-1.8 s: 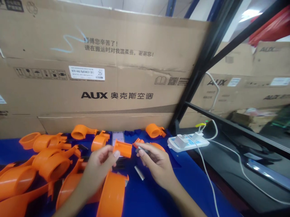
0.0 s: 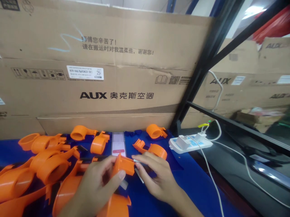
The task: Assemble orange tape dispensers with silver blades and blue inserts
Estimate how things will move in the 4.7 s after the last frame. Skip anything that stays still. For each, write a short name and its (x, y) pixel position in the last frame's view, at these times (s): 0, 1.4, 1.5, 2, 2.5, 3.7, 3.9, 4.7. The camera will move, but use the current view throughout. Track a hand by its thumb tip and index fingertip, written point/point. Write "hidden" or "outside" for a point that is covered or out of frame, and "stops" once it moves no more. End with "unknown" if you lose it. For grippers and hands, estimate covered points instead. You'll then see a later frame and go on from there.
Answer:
orange tape dispenser: (117, 199) (118, 190) (117, 190) (117, 192) (117, 192) (111, 189) (105, 188) (101, 189)
silver blade: (137, 161) (130, 147) (129, 146) (126, 148) (122, 148) (115, 144) (112, 141) (109, 140)
left hand: (122, 170)/(125, 166) (116, 160)/(116, 161) (114, 160)/(116, 160) (116, 160)/(118, 162) (118, 160)/(117, 165) (113, 154)/(110, 162) (109, 149)/(107, 159) (105, 147)/(101, 156)
right hand: (139, 164)/(132, 158) (147, 156)/(140, 150) (146, 156)/(140, 147) (139, 163)/(133, 149) (136, 160)/(129, 148) (128, 139)/(129, 135) (129, 139)/(128, 137) (119, 175)/(122, 169)

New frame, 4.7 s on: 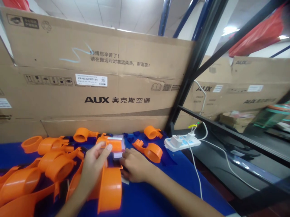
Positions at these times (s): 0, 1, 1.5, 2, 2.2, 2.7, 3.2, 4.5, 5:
orange tape dispenser: (110, 178) (117, 176) (116, 177) (115, 181) (113, 179) (115, 182) (113, 179) (116, 180) (116, 181)
silver blade: (115, 138) (115, 138) (116, 139) (114, 144) (111, 141) (113, 143) (110, 141) (113, 143) (112, 143)
black blade cover: (119, 164) (123, 140) (121, 143) (117, 147) (112, 145) (112, 148) stops
small blue insert: hidden hidden hidden hidden hidden (130, 140) (129, 141) (123, 147) (122, 148)
left hand: (112, 144)/(108, 152) (115, 146)/(115, 149) (116, 146)/(115, 149) (117, 147)/(114, 155) (112, 144)/(110, 154) (115, 146)/(112, 157) (112, 144)/(109, 154) (115, 151)/(115, 154) (114, 150)/(114, 154)
right hand: (122, 171)/(124, 166) (127, 144)/(124, 138) (126, 147)/(122, 141) (124, 152)/(119, 140) (135, 134)/(134, 126) (128, 143)/(130, 140) (130, 141)/(128, 138) (126, 152)/(124, 150) (125, 152)/(125, 154)

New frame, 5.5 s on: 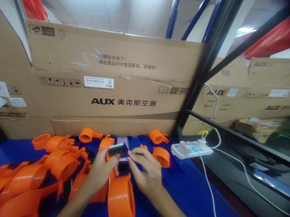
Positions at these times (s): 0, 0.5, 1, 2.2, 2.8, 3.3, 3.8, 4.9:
orange tape dispenser: (120, 187) (121, 196) (120, 185) (137, 204) (137, 195) (141, 187) (143, 189) (136, 171)
black blade cover: (116, 149) (123, 159) hidden hidden hidden hidden hidden hidden
small blue insert: (126, 151) (129, 163) (125, 158) (130, 171) (126, 166) (126, 170) (128, 174) hidden
large blue insert: hidden hidden hidden (154, 179) (153, 163) (149, 173) (148, 177) (145, 187)
left hand: (119, 153)/(117, 157) (128, 163)/(121, 139) (130, 161)/(130, 148) (135, 172)/(136, 165) (131, 167)/(132, 158) (131, 170)/(124, 155) (132, 173)/(125, 157) (136, 179)/(126, 165)
right hand: (131, 157)/(127, 157) (134, 153)/(125, 148) (131, 152)/(132, 148) (162, 189)/(161, 181) (154, 168)/(164, 150) (141, 176)/(141, 157) (140, 178)/(139, 160) (137, 198)/(141, 170)

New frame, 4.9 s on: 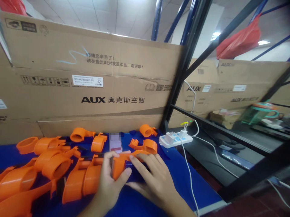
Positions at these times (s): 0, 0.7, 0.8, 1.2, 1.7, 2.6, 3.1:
orange tape dispenser: (127, 160) (124, 162) (125, 162) (135, 186) (144, 172) (103, 173) (102, 184)
black blade cover: hidden hidden hidden (120, 155) (124, 148) (119, 158) (117, 163)
large blue insert: (135, 171) (136, 169) (138, 166) (134, 165) hidden hidden hidden
left hand: (127, 166)/(118, 156) (123, 161)/(118, 151) (123, 162)/(119, 150) (126, 157)/(124, 150) (126, 161)/(120, 146) (26, 214)/(39, 202) (40, 200)/(49, 184)
right hand: (128, 182)/(131, 158) (139, 176)/(137, 155) (141, 174)/(140, 153) (143, 173)/(138, 158) (152, 169)/(144, 157) (126, 171)/(121, 170) (104, 200)/(108, 173)

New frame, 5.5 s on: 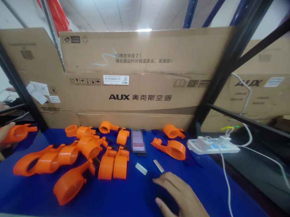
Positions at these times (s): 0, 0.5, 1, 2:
orange tape dispenser: (72, 130) (72, 130) (72, 130) (108, 142)
right hand: (162, 196)/(157, 180) (153, 191)/(146, 184) (152, 185)/(143, 180) (153, 180)/(149, 172)

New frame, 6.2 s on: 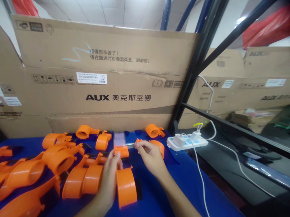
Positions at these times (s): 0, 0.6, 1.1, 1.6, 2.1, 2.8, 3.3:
orange tape dispenser: hidden hidden (125, 186) (126, 184) (126, 184) (130, 191) (128, 191)
silver blade: (129, 145) (127, 147) (126, 149) (123, 148) (124, 148) (126, 154) (127, 154)
black blade cover: hidden (123, 160) (127, 152) (132, 144) (127, 150) (127, 157) (127, 158)
right hand: (137, 143)/(136, 147) (132, 148)/(128, 148) (131, 163)/(129, 159) (135, 147)/(134, 144) (132, 153)/(129, 149) (137, 161)/(127, 151) (139, 154)/(130, 148)

